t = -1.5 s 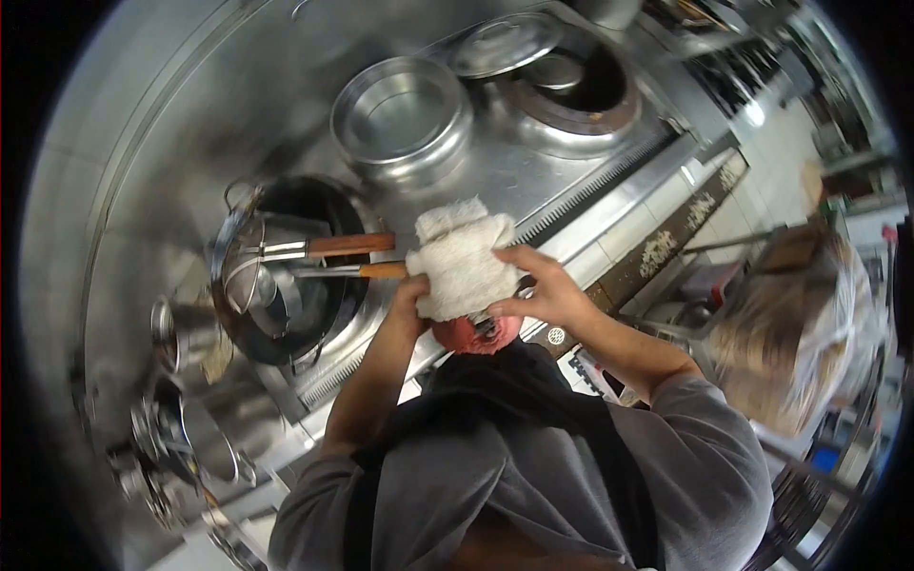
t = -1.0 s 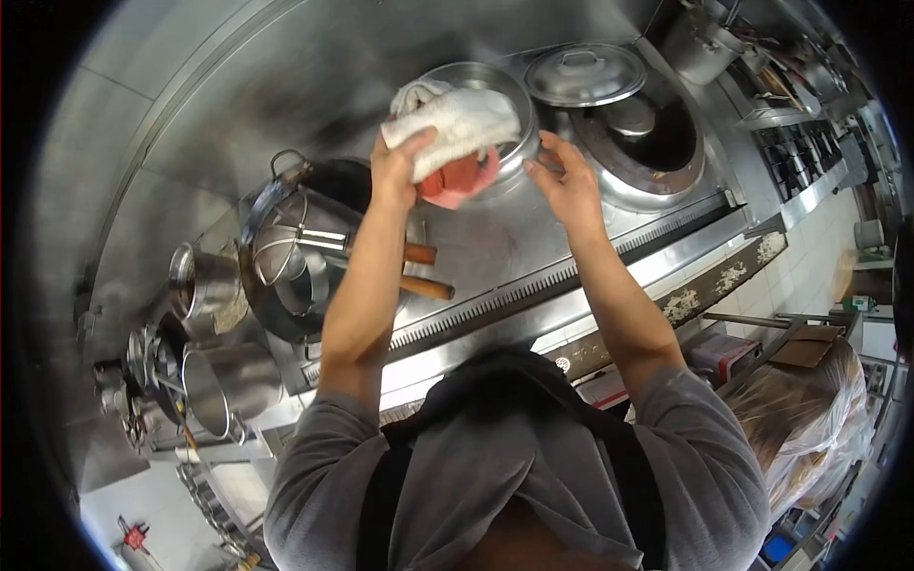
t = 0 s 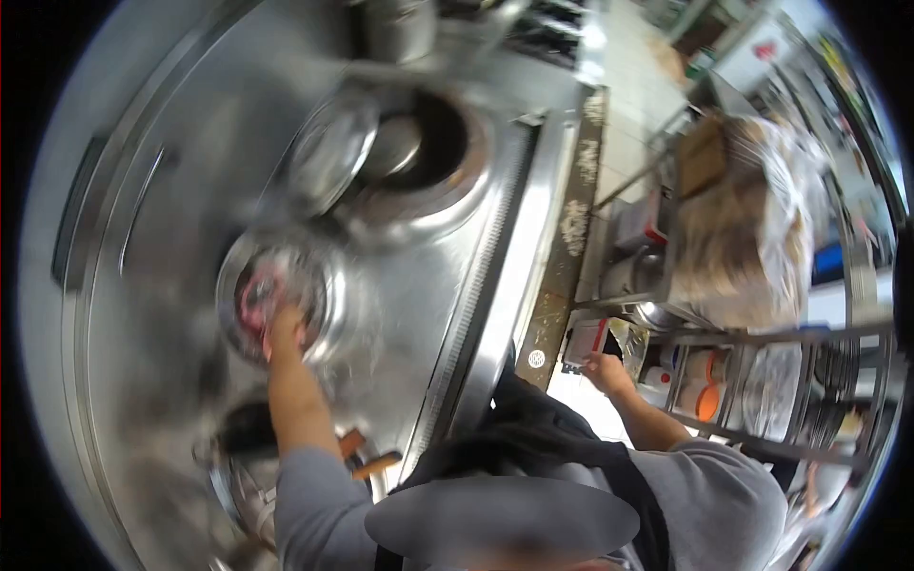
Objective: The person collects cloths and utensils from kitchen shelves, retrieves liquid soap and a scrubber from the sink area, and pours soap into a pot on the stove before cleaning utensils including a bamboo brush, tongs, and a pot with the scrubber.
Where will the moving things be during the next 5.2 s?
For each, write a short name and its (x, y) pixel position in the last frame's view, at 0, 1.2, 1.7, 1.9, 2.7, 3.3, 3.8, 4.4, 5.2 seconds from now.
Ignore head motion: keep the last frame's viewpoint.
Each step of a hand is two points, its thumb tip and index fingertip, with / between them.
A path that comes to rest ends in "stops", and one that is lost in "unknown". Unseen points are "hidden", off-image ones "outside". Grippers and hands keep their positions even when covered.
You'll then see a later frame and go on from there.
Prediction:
bundle of white and pink cloths: (269, 297) (472, 141) hidden hidden hidden hidden hidden hidden hidden
left hand: (301, 304)/(300, 296) (606, 148)/(602, 137) (649, 68)/(647, 66) (654, 51)/(654, 48) (622, 29)/(617, 29) (625, 11)/(621, 12) (616, 16)/(612, 18) outside outside
right hand: (583, 369)/(587, 359) (645, 137)/(644, 135) (656, 84)/(656, 85) (667, 78)/(668, 80) (679, 73)/(679, 76) (678, 51)/(679, 54) outside outside (679, 4)/(681, 5)

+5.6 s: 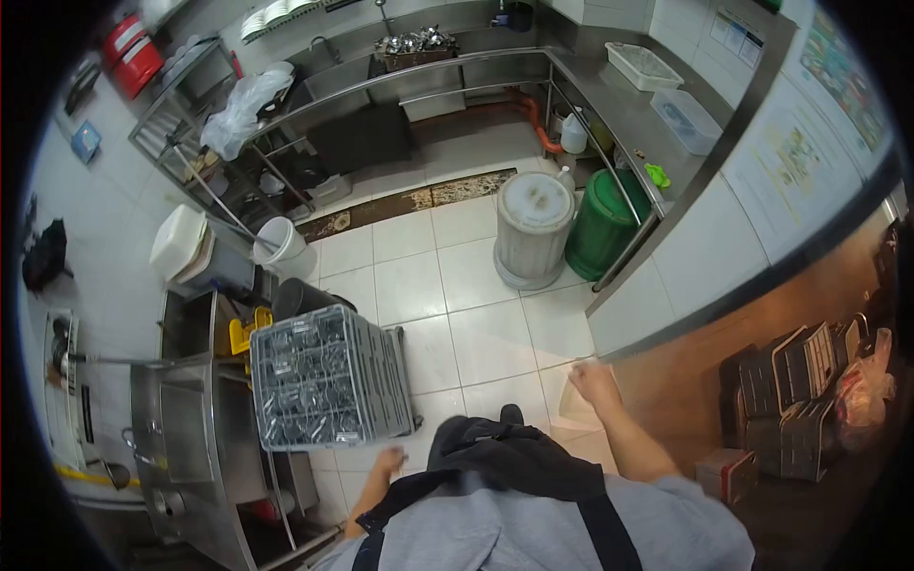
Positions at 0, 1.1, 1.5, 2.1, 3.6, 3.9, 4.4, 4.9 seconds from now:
left hand: (406, 456)/(402, 450) (409, 173)/(411, 175) (437, 163)/(431, 166) (559, 112)/(560, 112) (576, 114)/(576, 115) (574, 113)/(574, 114) (571, 109)/(572, 111) (532, 129)/(535, 130)
right hand: (571, 375)/(575, 369) (542, 168)/(547, 173) (539, 129)/(543, 133) (522, 136)/(524, 142) (503, 144)/(504, 149) (502, 148)/(503, 154) (500, 152)/(502, 157) (535, 129)/(540, 130)

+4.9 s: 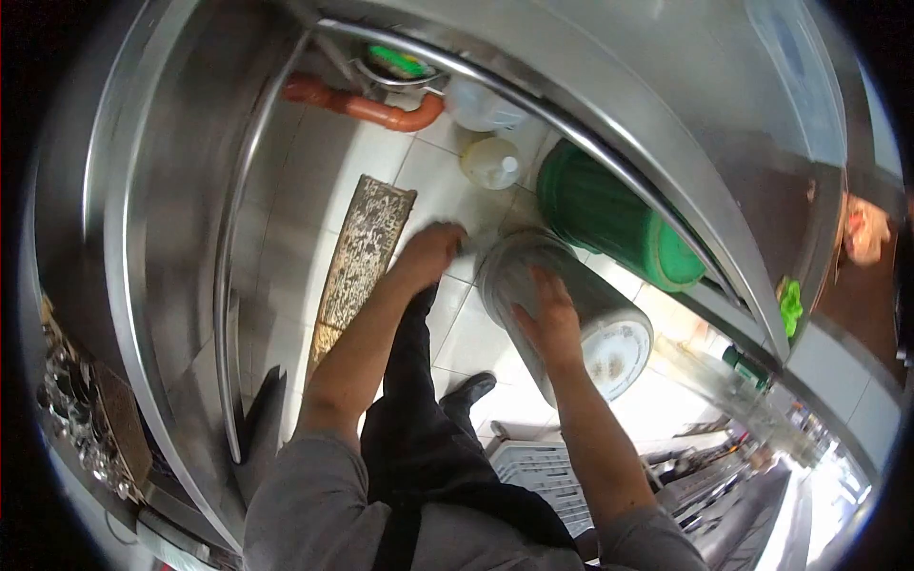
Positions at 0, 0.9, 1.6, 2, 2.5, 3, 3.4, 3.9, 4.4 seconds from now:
plastic jug of yellow liquid soap: (490, 163) (463, 203) (598, 342) (669, 428) (713, 415) (725, 427) (737, 426) (741, 445) (740, 461)
white jug cap: (508, 164) (460, 214) hidden hidden (724, 430) (733, 438) (740, 439) (749, 451) (744, 469)
blue-green scrubber sponge: (460, 243) (544, 470) (635, 529) (648, 517) (614, 513) (702, 501) (674, 498) (695, 494) (705, 493)
left hand: (451, 239)/(460, 232) (460, 226)/(445, 218) (559, 478)/(549, 461) (656, 454)/(650, 440) (718, 436)/(719, 423) (730, 442)/(729, 434) (736, 442)/(737, 435) (745, 454)/(746, 449) (741, 470)/(742, 465)
right hand: (524, 305)/(532, 289) (540, 478)/(543, 479) (638, 533)/(637, 529) (646, 523)/(642, 524) (615, 516)/(610, 518) (702, 504)/(699, 505) (675, 499)/(671, 502) (697, 496)/(693, 497) (706, 495)/(703, 496)

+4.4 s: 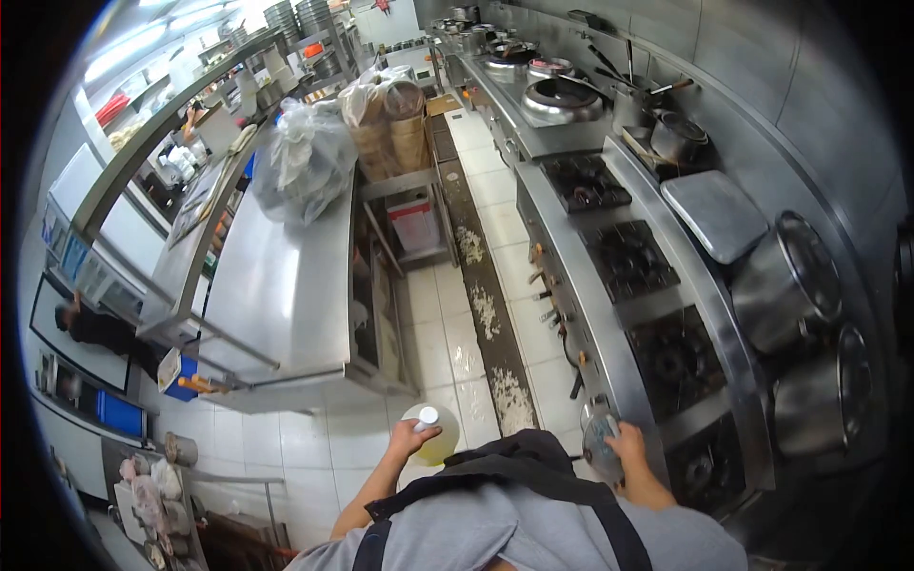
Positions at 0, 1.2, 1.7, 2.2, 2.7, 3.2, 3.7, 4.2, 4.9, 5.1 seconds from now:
plastic jug of yellow liquid soap: (430, 433) (470, 117) (464, 97) (470, 63) (491, 47) (503, 41) (504, 44) (519, 55) (520, 41) (520, 52)
white jug cap: (427, 415) (474, 106) (462, 87) (476, 58) (504, 46) (511, 36) (515, 53) (520, 72) stops
blue-green scrubber sponge: (603, 433) (555, 188) (535, 138) (522, 103) (519, 99) (515, 96) stops
left hand: (437, 430)/(427, 428) (476, 109)/(470, 116) (465, 89)/(461, 94) (476, 58)/(471, 63) (500, 47)/(502, 48) (507, 42)/(507, 44) (512, 44)/(511, 47) (533, 56)/(531, 55) stops
right hand: (607, 440)/(617, 430) (538, 143)/(541, 147) (523, 98)/(526, 101) (511, 72)/(518, 72) (500, 45)/(504, 46) (509, 37)/(512, 35) (520, 38)/(521, 35) (517, 70)/(523, 73) stops

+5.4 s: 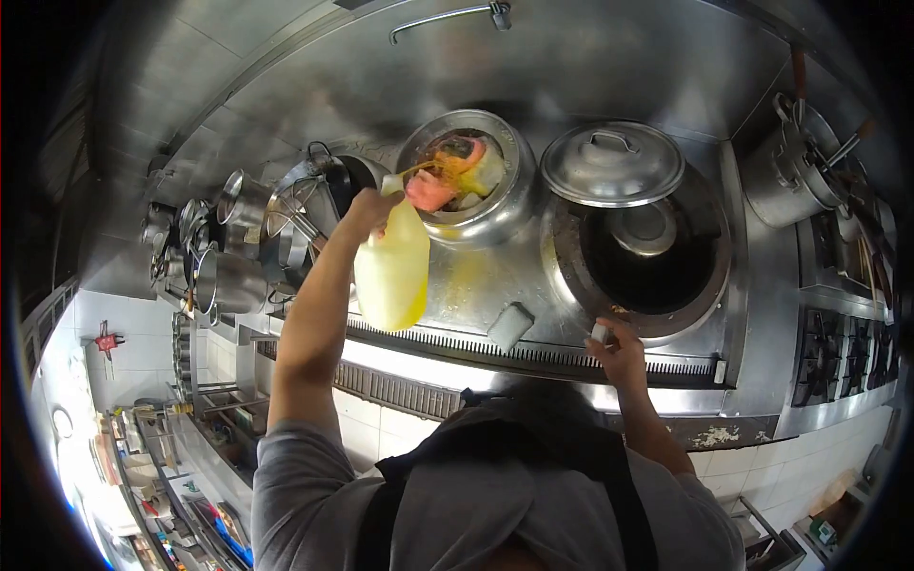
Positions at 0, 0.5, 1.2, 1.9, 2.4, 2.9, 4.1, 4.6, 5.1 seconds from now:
plastic jug of yellow liquid soap: (391, 261) (454, 307) (560, 360) (720, 362) (725, 358) (721, 348) (761, 370) (606, 350) (409, 292)
white jug cap: (600, 333) (451, 306) (641, 418) (775, 387) (770, 374) (782, 371) (811, 384) (673, 347) (372, 287)
left hand: (404, 199)/(391, 217) (461, 319)/(456, 296) (615, 411)/(606, 388) (756, 399)/(754, 381) (756, 383)/(752, 362) (767, 382)/(768, 367) (792, 394)/(785, 382) (660, 365)/(642, 345) (389, 301)/(387, 303)
right hand: (587, 344)/(598, 323) (473, 317)/(466, 284) (622, 424)/(636, 393) (768, 387)/(781, 370) (765, 382)/(776, 361) (777, 372)/(789, 357) (803, 383)/(816, 370) (709, 379)/(718, 352) (538, 372)/(541, 356)

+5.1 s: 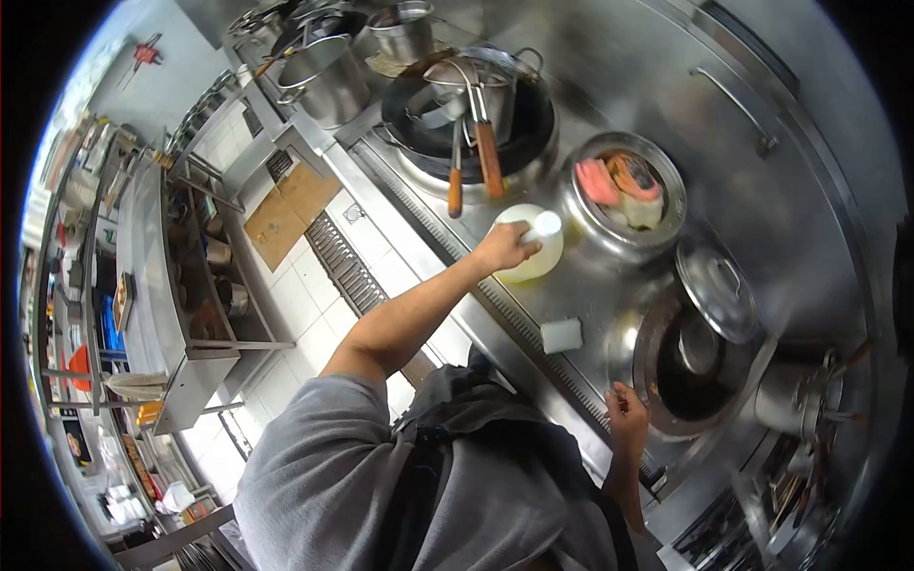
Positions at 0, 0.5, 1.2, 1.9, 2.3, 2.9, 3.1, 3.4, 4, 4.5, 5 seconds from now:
plastic jug of yellow liquid soap: (526, 243) (486, 242) stops
white jug cap: (548, 223) (479, 214) (479, 214) hidden hidden hidden hidden hidden hidden hidden hidden
bamboo wok brush: hidden hidden (294, 42) (294, 42) (294, 42) (267, 39) (251, 47) (241, 50) (250, 39) (266, 35) (267, 32)
metal tongs: hidden hidden hidden hidden hidden (282, 31) (282, 31) (291, 32) (294, 27) (270, 26) (263, 27)
perforated steel skimmer: hidden hidden (309, 25) (309, 25) (309, 25) (309, 25) (309, 25) (310, 25) (313, 20) (293, 14) (281, 13)
wooden-handled wok ladle: hidden hidden (279, 53) (279, 53) (279, 53) (279, 53) (279, 53) (279, 53) (273, 44) (253, 39) (253, 39)
left hand: (540, 244)/(528, 241) (431, 253)/(432, 231) (246, 245)/(248, 241) (217, 126)/(219, 124) (253, 49)/(255, 48) (260, 42)/(265, 46) (237, 53)/(246, 54) (223, 63)/(234, 61) (233, 52)/(245, 48) (249, 48)/(261, 43) (249, 47)/(261, 40)
right hand: (608, 397)/(615, 385) (481, 318)/(486, 306) (286, 204)/(295, 200) (224, 92)/(227, 88) (239, 79)/(245, 77) (250, 66)/(256, 66) (280, 46)/(286, 42) (301, 42)/(305, 39) (304, 35)/(312, 29) (285, 30)/(293, 30) (266, 38)/(278, 37)

